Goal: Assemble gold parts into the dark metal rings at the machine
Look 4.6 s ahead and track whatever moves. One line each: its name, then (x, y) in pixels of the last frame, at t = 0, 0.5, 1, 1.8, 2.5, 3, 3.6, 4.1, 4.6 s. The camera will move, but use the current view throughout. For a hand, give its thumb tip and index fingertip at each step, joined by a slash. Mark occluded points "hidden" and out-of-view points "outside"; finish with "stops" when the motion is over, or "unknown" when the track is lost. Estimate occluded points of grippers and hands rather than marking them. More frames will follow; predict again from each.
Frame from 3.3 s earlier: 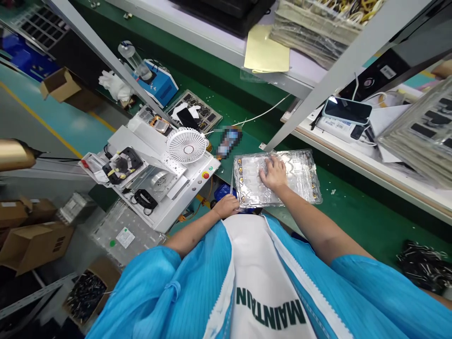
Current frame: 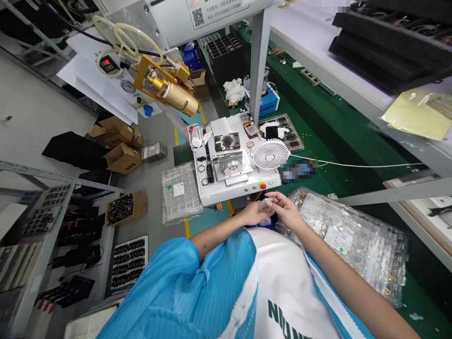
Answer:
stack of clear trays with gold ring parts: (346, 243) (346, 243) (328, 231) (324, 230) (300, 237) (304, 240) stops
clear tray lid with white label: (346, 241) (346, 241) (331, 229) (325, 230) (301, 237) (305, 239) stops
strip of clear plastic wrap: (266, 205) (223, 196) (191, 189) stops
strip of clear plastic wrap: hidden hidden hidden hidden hidden (277, 256) (275, 259) (277, 271) (297, 291)
right hand: (267, 203)/(266, 197) (319, 231)/(317, 234) (380, 262)/(383, 269) (369, 268)/(364, 268) (297, 268)/(316, 279) (259, 228)/(267, 228) (260, 225)/(262, 230) (245, 244)/(243, 247) (271, 279)/(268, 274)

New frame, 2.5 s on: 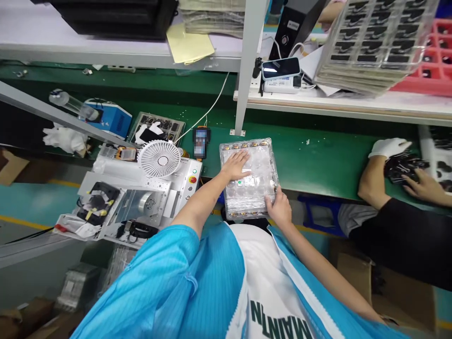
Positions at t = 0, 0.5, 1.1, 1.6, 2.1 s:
strip of clear plastic wrap: hidden (254, 206) (256, 209) (265, 212) (281, 205)
right hand: (268, 196)/(278, 186) (229, 208)/(232, 201) (227, 206)/(232, 206) (237, 229)/(239, 230) (269, 221)/(265, 220)

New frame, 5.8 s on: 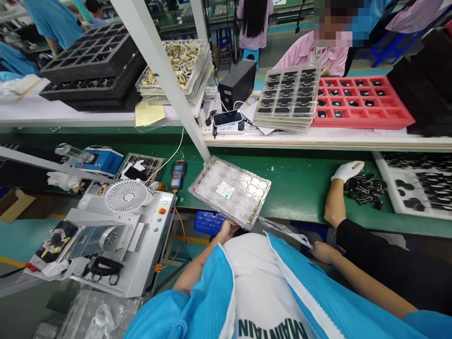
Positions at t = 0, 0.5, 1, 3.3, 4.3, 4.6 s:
clear tray lid with white label: (230, 190) (234, 191) (234, 186) (223, 206) (205, 224) (228, 207)
left hand: (237, 223)/(235, 220) (237, 222)/(234, 218) (202, 210)/(196, 207) (200, 222)/(199, 219) (195, 258)/(191, 243) (210, 241)/(206, 225)

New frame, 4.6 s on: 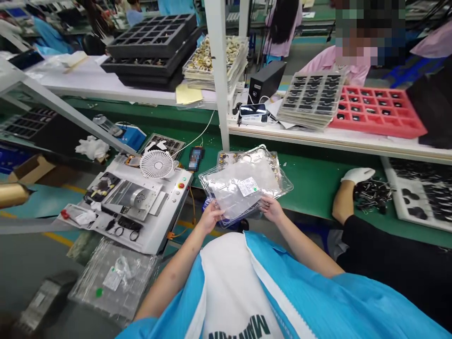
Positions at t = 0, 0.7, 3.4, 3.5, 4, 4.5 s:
clear tray lid with white label: (245, 186) (313, 180) (281, 178) stops
strip of clear plastic wrap: (123, 269) (123, 269) (123, 269) (125, 272) (147, 275) (137, 281)
strip of clear plastic wrap: hidden (276, 210) (272, 210) (257, 220) (153, 301) (161, 258)
left hand: (225, 212)/(221, 201) (250, 195)/(251, 178) (165, 254)/(163, 250) (149, 260)/(133, 264) (150, 274)/(149, 263) (153, 276)/(153, 268)
right hand: (260, 199)/(265, 200) (319, 199)/(327, 206) (257, 206)/(270, 204) (241, 215)/(254, 214) (129, 296)/(161, 279) (139, 258)/(152, 245)

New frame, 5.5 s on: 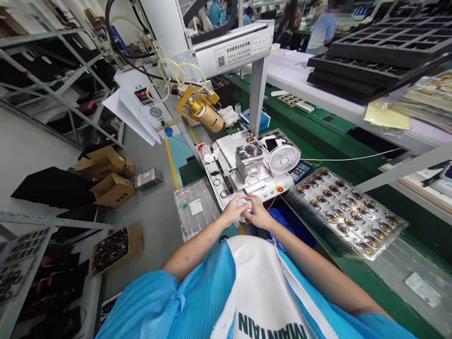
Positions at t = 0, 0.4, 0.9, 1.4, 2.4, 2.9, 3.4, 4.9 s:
wrapped tray stack with green sticker: (197, 209) (197, 209) (201, 210) (202, 210) (206, 189) (337, 225) (373, 238) (399, 255)
left hand: (249, 202)/(247, 197) (241, 167)/(237, 167) (183, 208)/(181, 205) (188, 224)/(179, 221) (192, 214)/(187, 205) (306, 224)/(294, 212) (318, 242)/(329, 225) (342, 251)/(340, 240)
right hand: (242, 211)/(244, 200) (260, 238)/(263, 241) (256, 234)/(259, 239) (223, 228)/(229, 228) (250, 232)/(249, 226) (372, 292)/(357, 286) (371, 274)/(367, 274) (330, 218)/(331, 221)

